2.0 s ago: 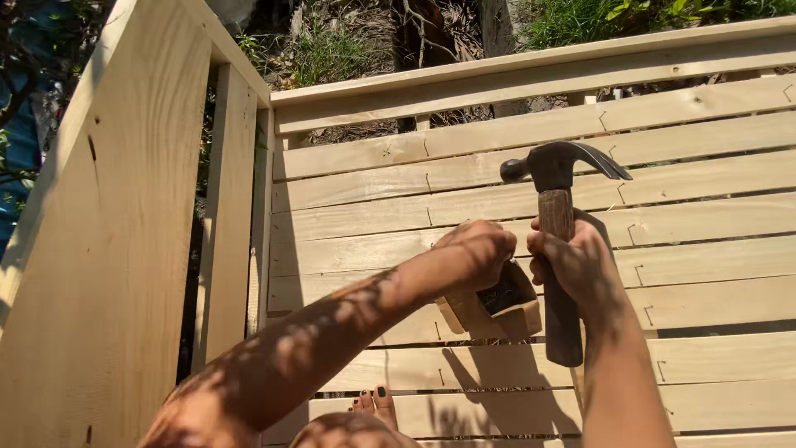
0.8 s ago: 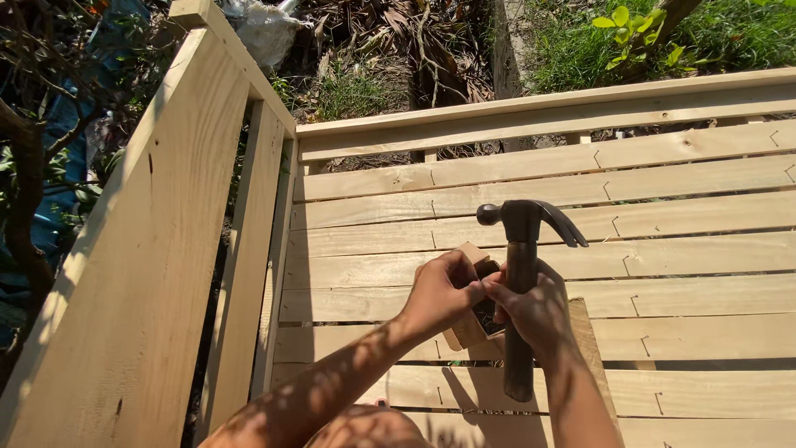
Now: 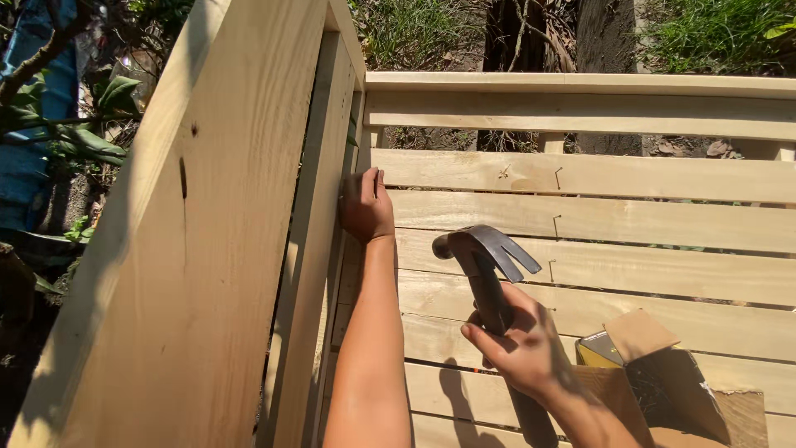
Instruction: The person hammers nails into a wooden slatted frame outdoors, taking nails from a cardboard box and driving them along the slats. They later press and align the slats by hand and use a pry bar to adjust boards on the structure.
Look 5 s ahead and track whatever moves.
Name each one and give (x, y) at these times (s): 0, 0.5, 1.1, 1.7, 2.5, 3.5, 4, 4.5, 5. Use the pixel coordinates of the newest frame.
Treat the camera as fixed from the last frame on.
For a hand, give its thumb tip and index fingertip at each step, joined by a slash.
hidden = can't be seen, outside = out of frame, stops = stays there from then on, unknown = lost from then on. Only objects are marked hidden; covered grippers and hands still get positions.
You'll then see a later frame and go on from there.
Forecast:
claw hammer with wooden handle: (494, 311) (480, 286) (402, 184) (397, 183) (398, 182) outside outside outside outside
cardboard box of nails: (653, 388) (653, 388) (653, 388) (653, 388) (653, 388) (627, 427) (625, 426) (676, 447) outside
short wooden block: (743, 419) (743, 419) (743, 419) (743, 419) (743, 419) (743, 419) outside outside outside
left hand: (379, 168)/(374, 167) (364, 163)/(360, 167) (366, 160)/(364, 166) (373, 166)/(367, 160) (388, 174)/(383, 180) (608, 364)/(591, 346) (639, 353)/(630, 348) (623, 358)/(612, 349) outside
right hand: (467, 327)/(474, 304) (449, 299)/(462, 294) (388, 169)/(394, 192) (380, 172)/(403, 189) (390, 171)/(401, 187) outside outside outside outside

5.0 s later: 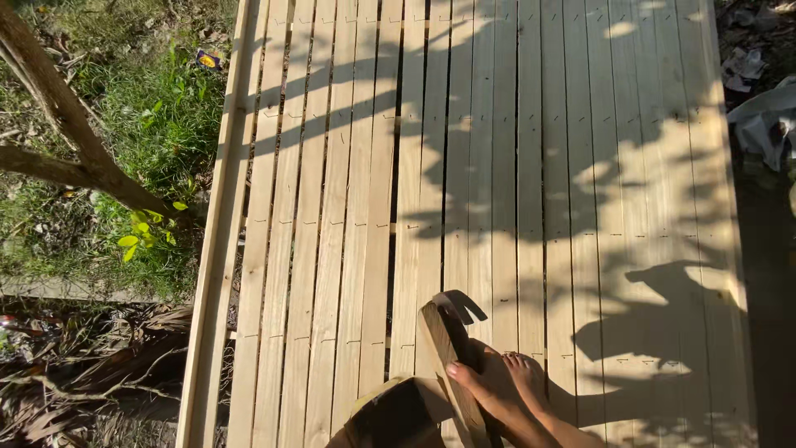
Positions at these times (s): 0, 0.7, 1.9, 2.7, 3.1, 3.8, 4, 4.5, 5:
claw hammer with wooden handle: (465, 361) (654, 346) outside outside outside outside outside outside (669, 75)
cardboard box of nails: (392, 421) (547, 359) outside outside outside (684, 146) (649, 150) (616, 157) (614, 46)
short wooden block: (453, 377) (638, 360) outside outside outside outside outside (777, 175) (665, 97)
left hand: (390, 410)/(387, 401) (494, 325)/(480, 328) outside/(793, 224) outside outside (669, 149)/(656, 160) (640, 158)/(635, 162) (612, 166)/(619, 174) (614, 45)/(616, 51)
right hand: (449, 368)/(457, 357) (664, 330)/(625, 312) outside outside outside outside outside (782, 108)/(767, 131) (651, 57)/(673, 62)

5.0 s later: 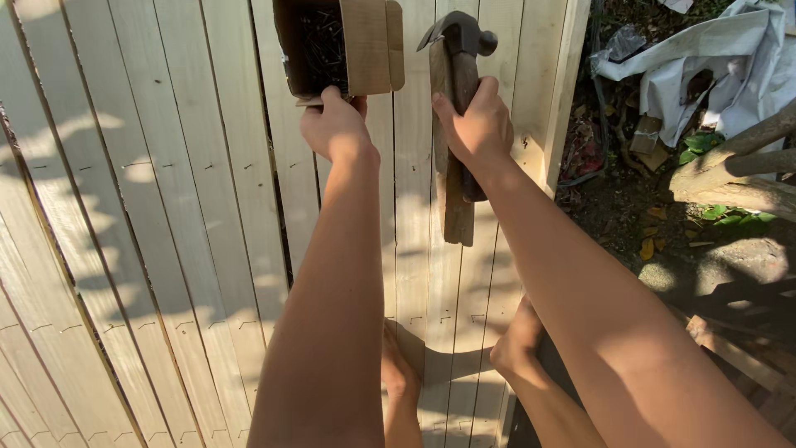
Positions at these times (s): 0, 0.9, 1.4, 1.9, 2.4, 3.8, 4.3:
claw hammer with wooden handle: (465, 93) (455, 50) stops
cardboard box of nails: (336, 44) (322, 32) stops
short wooden block: (449, 143) (447, 157) (447, 165) (426, 148) (431, 137) (440, 169) (443, 162)
left hand: (319, 57)/(338, 59) (456, 93)/(422, 54) (452, 101)/(421, 73) (443, 81)/(420, 45) (445, 70)/(421, 33) (457, 106)/(428, 79) (460, 90)/(429, 63)
right hand: (416, 72)/(467, 73) (537, 61)/(583, 6) (534, 62)/(579, 1) (522, 44)/outside (518, 54)/outside (528, 82)/(580, 21) (493, 43)/(505, 3)

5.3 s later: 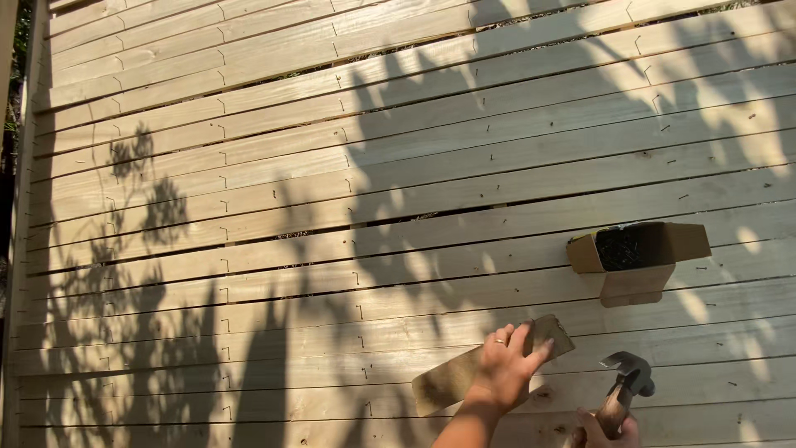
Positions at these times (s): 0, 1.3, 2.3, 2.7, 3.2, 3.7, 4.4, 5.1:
claw hammer with wooden handle: (618, 404) (451, 382) (432, 326) (432, 326) (432, 326) (432, 326) (423, 302) (414, 278)
short wooden block: (491, 366) (268, 373) (270, 375) (270, 375) (270, 375) (270, 375) (260, 376) (257, 373)
long pale wooden slat: (498, 322) (498, 322) (498, 322) (498, 322) (498, 322) (498, 322) (415, 321) (397, 329)
long pale wooden slat: (498, 290) (498, 290) (498, 290) (498, 290) (498, 290) (498, 290) (374, 300) (367, 303)
left hand: (525, 368)/(554, 341) (312, 363)/(307, 333) (349, 418)/(342, 390) (349, 421)/(343, 390) (348, 425)/(343, 388) (360, 367)/(357, 339) (371, 340)/(361, 309) (361, 299)/(349, 272)
right hand: (576, 403)/(597, 398) (441, 385)/(460, 361) (403, 416)/(404, 387) (405, 412)/(413, 378) (408, 411)/(412, 378) (404, 410)/(410, 377) (390, 329)/(386, 304) (393, 303)/(386, 288)

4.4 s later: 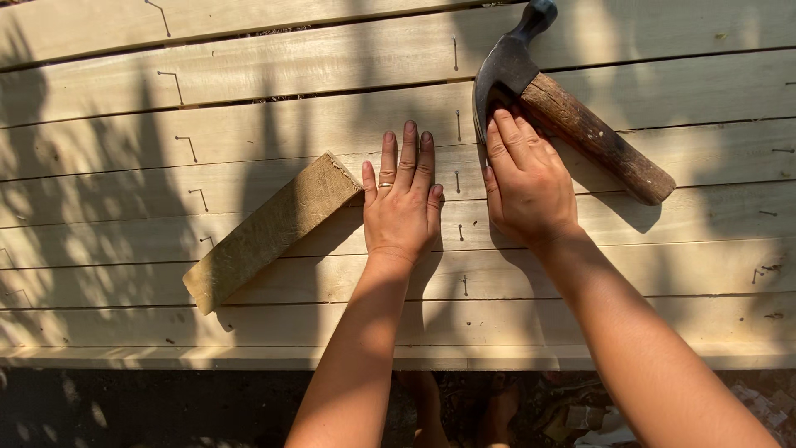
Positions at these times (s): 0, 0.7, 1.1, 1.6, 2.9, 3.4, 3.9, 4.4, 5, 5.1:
claw hammer with wooden handle: (570, 115) (571, 61) (581, 39) stops
short wooden block: (272, 233) (272, 226) (251, 203) stops
long pale wooden slat: (460, 225) (460, 225) (460, 225) (460, 225) (460, 225) (456, 213) (462, 218) (464, 204) stops
long pale wooden slat: (458, 173) (456, 174) (457, 162) (459, 149) stops
long pale wooden slat: (458, 116) (458, 116) (458, 104) (460, 89) stops
left hand: (440, 186)/(428, 135) (430, 116)/(413, 62) (431, 115)/(414, 60) (429, 172)/(410, 121) (445, 178)/(429, 130) (414, 218)/(404, 182) (420, 213)/(385, 176) (417, 207)/(382, 164) (429, 214)/(399, 167) (437, 231)/(401, 182)
right hand: (488, 164)/(489, 120) (500, 119)/(496, 87) (506, 116)/(498, 75) (489, 167)/(511, 105) (496, 170)/(513, 137) (500, 197)/(512, 178) (499, 207)/(540, 173) (512, 183)/(531, 157) (488, 219)/(527, 172) (480, 239)/(526, 179)

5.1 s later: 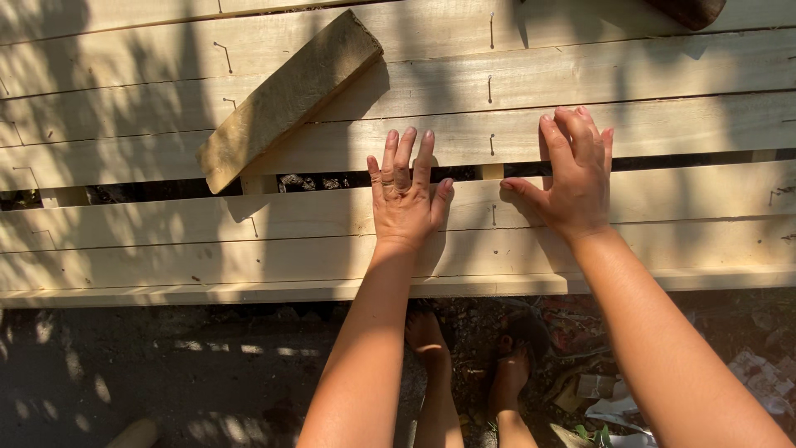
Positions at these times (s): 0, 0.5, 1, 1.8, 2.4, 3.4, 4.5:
long pale wooden slat: (494, 204) (492, 187) (494, 197) (492, 209) (491, 208) (487, 197) (489, 196)
left hand: (457, 181)/(424, 130) (467, 166)/(438, 116) (464, 181)/(441, 132) (449, 226)/(419, 183) (459, 236)/(400, 192) (468, 217)/(427, 175) (474, 216)/(432, 173)
right hand: (501, 184)/(547, 122) (503, 161)/(531, 119) (504, 172)/(523, 125) (500, 192)/(514, 144) (517, 209)/(552, 145) (522, 218)/(531, 169) (520, 178)/(526, 154)

